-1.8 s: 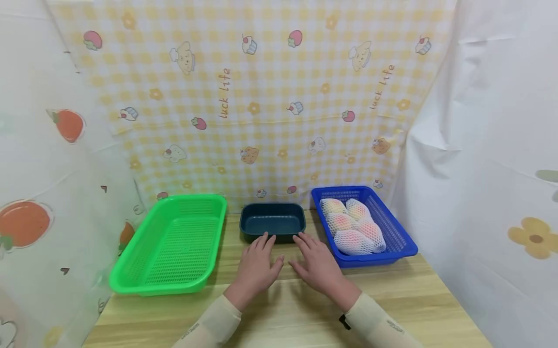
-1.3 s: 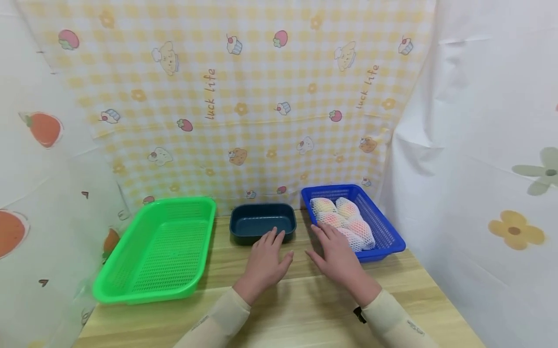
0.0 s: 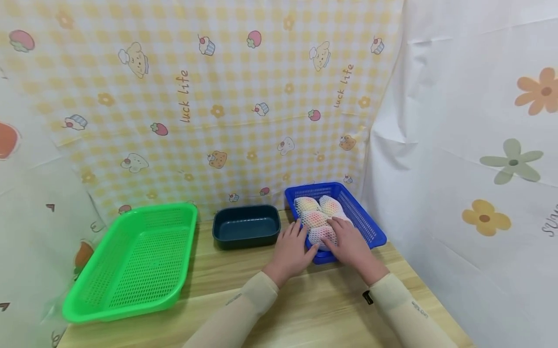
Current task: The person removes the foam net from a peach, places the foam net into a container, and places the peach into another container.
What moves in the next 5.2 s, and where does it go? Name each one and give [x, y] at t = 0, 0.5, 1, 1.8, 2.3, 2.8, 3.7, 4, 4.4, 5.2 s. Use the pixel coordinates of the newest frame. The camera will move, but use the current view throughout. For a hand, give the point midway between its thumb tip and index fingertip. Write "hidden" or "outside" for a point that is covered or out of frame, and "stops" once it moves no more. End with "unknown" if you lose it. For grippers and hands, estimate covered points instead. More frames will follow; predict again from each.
pink and yellow peach: [321, 237] [320, 235] [318, 236] [317, 237] [317, 237] [318, 236] [322, 231] [322, 229] [313, 229] [277, 238]
white foam net: [321, 237] [320, 236] [318, 236] [317, 238] [316, 238] [317, 237] [322, 232] [322, 229] [313, 229] [277, 238]
right hand: [322, 231] [320, 233] [316, 237] [316, 238] [315, 234] [314, 236] [321, 231] [321, 230] [312, 229] [276, 240]

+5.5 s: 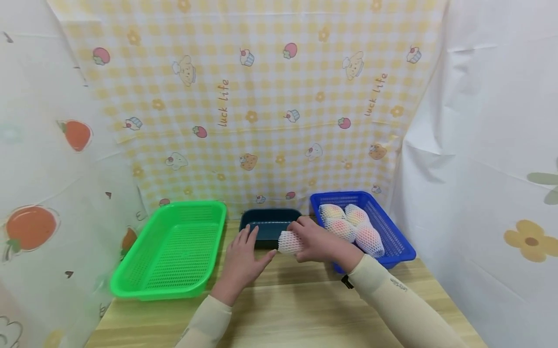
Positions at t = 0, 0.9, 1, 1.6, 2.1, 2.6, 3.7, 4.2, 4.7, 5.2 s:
pink and yellow peach: [291, 243] [277, 266] [276, 268] [273, 271] [273, 270] [277, 269] stops
white foam net: [290, 243] [276, 266] [275, 268] [272, 271] [273, 270] [278, 269] stops
left hand: [262, 241] [255, 252] [256, 253] stops
right hand: [289, 246] [273, 268] [272, 270] [268, 272] [268, 270] [275, 253] [279, 257] [273, 269] stops

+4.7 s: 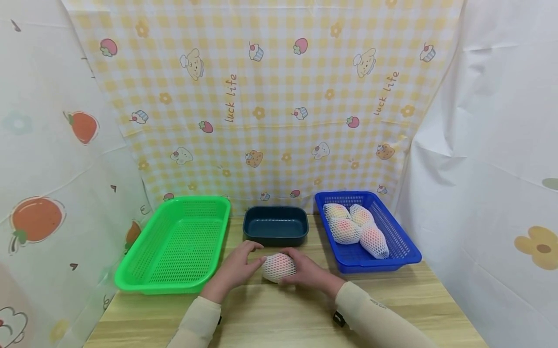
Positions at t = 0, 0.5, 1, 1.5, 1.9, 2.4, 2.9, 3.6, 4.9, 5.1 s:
pink and yellow peach: [279, 268] [280, 264] [287, 250] [285, 253] [284, 254] [281, 253] [279, 252] [277, 249] [271, 250] [270, 249]
white foam net: [279, 268] [280, 264] [287, 250] [285, 253] [282, 254] [280, 253] [279, 252] [280, 249] [286, 248] [286, 245]
right hand: [275, 268] [277, 264] [284, 252] [282, 256] [278, 257] [275, 256] [274, 255] [278, 253] [287, 252] [289, 245]

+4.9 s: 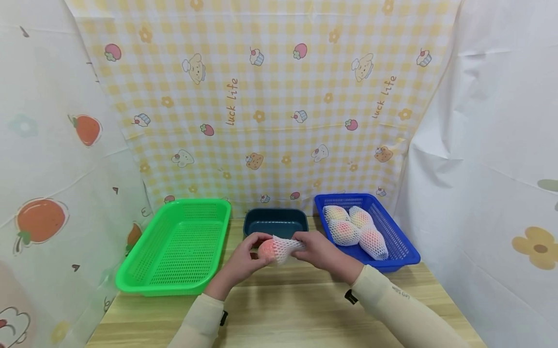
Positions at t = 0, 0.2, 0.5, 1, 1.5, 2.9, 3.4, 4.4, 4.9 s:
pink and yellow peach: [271, 250] [270, 249] [270, 250] [270, 249] [270, 249] [268, 248] [268, 248] [262, 244] [245, 238]
white foam net: [286, 248] [286, 245] [287, 229] [281, 211] [279, 202] [276, 228] [279, 229] [284, 231] [284, 231]
left hand: [270, 249] [269, 249] [269, 248] [270, 248] [268, 247] [267, 247] [266, 247] [261, 240] [244, 233]
right hand: [287, 253] [289, 246] [291, 230] [285, 211] [282, 203] [277, 233] [282, 234] [274, 245] [277, 254]

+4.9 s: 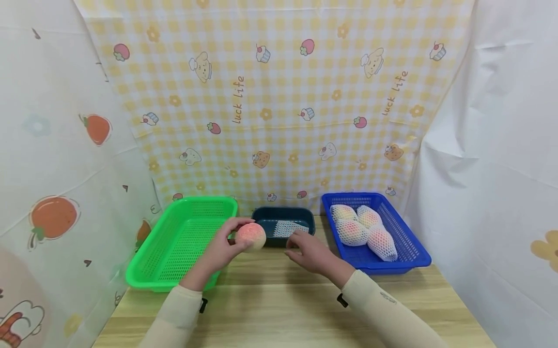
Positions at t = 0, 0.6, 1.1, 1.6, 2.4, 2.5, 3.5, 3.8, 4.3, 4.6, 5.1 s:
pink and yellow peach: [250, 237] [218, 221] [200, 209] [189, 200] [182, 197] [184, 198] [191, 220] stops
left hand: [250, 232] [214, 215] [197, 202] [185, 191] [176, 190] [177, 192] [185, 217] [185, 217] [187, 218] [187, 212] [206, 199]
right hand: [283, 253] [287, 256] [290, 257] [290, 258] [291, 261] [291, 262] [293, 267] stops

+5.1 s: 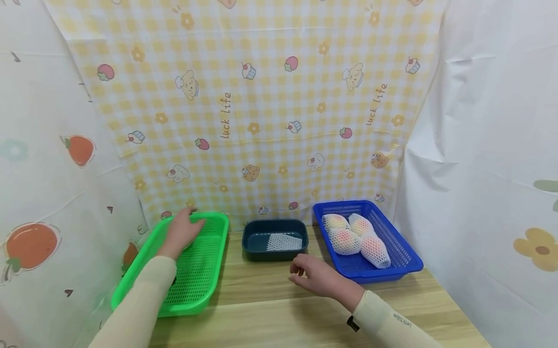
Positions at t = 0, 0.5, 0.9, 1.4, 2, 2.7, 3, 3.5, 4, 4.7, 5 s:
left hand: [196, 214] [249, 243] [270, 253] [306, 254] [354, 260] [356, 263] stops
right hand: [287, 279] [289, 274] [294, 272] [325, 260] [359, 248] [366, 239] [364, 234] [365, 235] [366, 239] [368, 247] [366, 248]

